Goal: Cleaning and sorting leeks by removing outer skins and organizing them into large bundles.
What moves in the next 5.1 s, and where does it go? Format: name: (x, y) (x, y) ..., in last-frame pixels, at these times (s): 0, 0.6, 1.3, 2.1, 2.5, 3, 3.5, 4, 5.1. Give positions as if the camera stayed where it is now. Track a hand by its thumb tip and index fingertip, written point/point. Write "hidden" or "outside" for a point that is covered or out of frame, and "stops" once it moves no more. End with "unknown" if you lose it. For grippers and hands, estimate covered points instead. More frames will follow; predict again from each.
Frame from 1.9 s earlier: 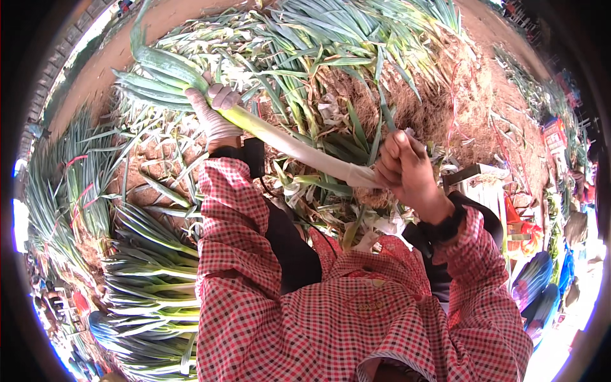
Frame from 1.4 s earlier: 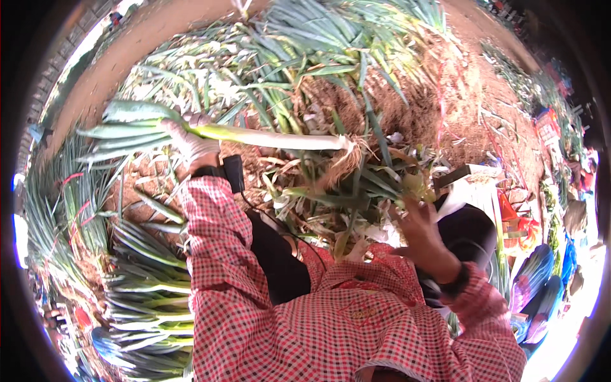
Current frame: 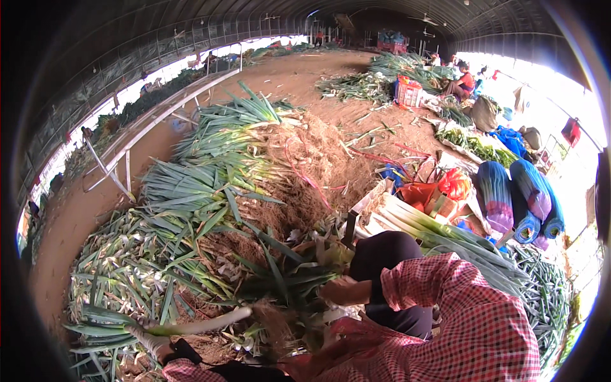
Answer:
thick leek with long white stem: (167, 330) (167, 315) (167, 318) (160, 311) (161, 309) (157, 315) (158, 319) (160, 306) hidden
left hand: (116, 327)/(124, 316) (131, 330)/(127, 303) (127, 321)/(133, 316) (121, 337)/(130, 333) (123, 336)/(131, 331) (122, 339)/(126, 332) (121, 346)/(121, 333) (125, 337)/(132, 328) (195, 277)/(203, 276)
right hand: (316, 310)/(314, 309) (226, 314)/(213, 296) (242, 291)/(230, 281) (268, 245)/(266, 246) (267, 291)/(268, 288) (246, 280)/(241, 276) (251, 290)/(249, 284) (285, 261)/(285, 256) unknown

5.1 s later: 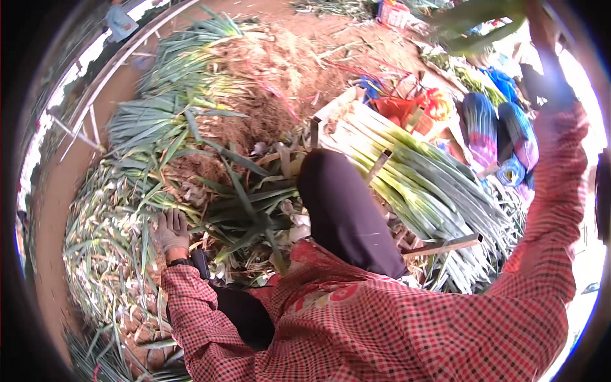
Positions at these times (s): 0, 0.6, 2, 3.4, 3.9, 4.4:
thick leek with long white stem: hidden (197, 102) outside stops
large leek with broad leaves: hidden hidden (154, 198) (144, 198) (138, 242) (126, 255)
left hand: (153, 214)/(160, 211) (208, 236)/(145, 227) (215, 369)/(222, 362) (137, 247)/(137, 244) (115, 243)/(125, 229) (108, 260)/(112, 241)

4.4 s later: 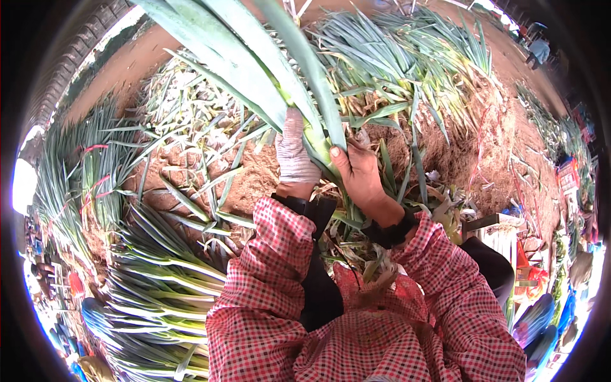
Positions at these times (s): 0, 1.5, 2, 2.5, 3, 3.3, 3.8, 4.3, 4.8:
large leek with broad leaves: (307, 134) (224, 137) (272, 152) (262, 141) (231, 150) (238, 165) (220, 145) (221, 155) (229, 143)
pale strip of leek skin: hidden hidden hidden (325, 161) (374, 210) (408, 248) hidden hidden hidden
left hand: (284, 113)/(303, 104) (188, 147)/(215, 123) (200, 150)/(258, 107) (210, 134)/(248, 111) (187, 143)/(212, 132) (185, 157)/(204, 148) (171, 162)/(200, 136) (192, 143)/(202, 141) (200, 144)/(218, 134)
right hand: (328, 150)/(334, 155) (377, 195)/(378, 172) (291, 184)/(303, 182) (312, 160)/(315, 167) (399, 176)/(394, 199) (467, 229)/(458, 252) (359, 250)/(359, 224) (328, 185)/(324, 153) (369, 167)/(367, 162)

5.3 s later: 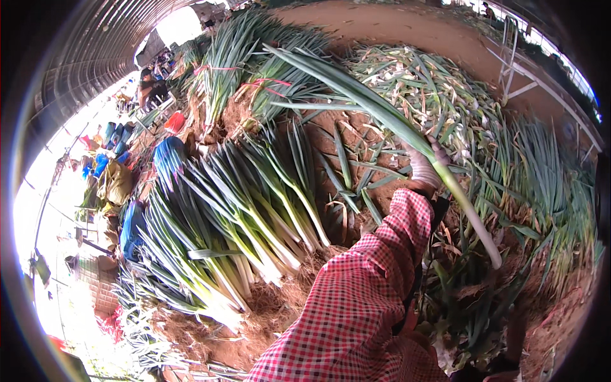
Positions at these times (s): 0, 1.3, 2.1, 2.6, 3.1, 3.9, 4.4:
large leek with broad leaves: (428, 153) (451, 158) (428, 153) (460, 148) (450, 150) (442, 139) (232, 181)
left hand: (399, 140)/(429, 138) (463, 158)/(465, 163) (434, 142)/(434, 152) (464, 149)/(478, 160) (444, 140)/(460, 150) (419, 126)/(436, 130) (213, 147)/(223, 148)
right hand: (510, 307)/(512, 302) (500, 264)/(501, 259) (498, 294)/(504, 287) (476, 263)/(481, 257) (491, 292)/(493, 288) (508, 287)/(509, 287) (500, 303)/(511, 295)

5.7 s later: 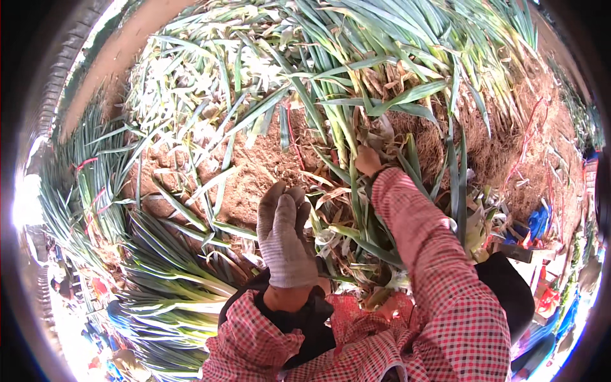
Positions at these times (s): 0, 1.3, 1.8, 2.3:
slender leek: (348, 100) (241, 186) (211, 185) (251, 183)
left hand: (279, 198)/(277, 186) (195, 155)/(213, 145) (170, 194)/(207, 157) (205, 199)/(275, 154)
right hand: (353, 154)/(358, 147) (412, 243)/(411, 214) (388, 214)/(395, 192) (318, 266)/(336, 259)

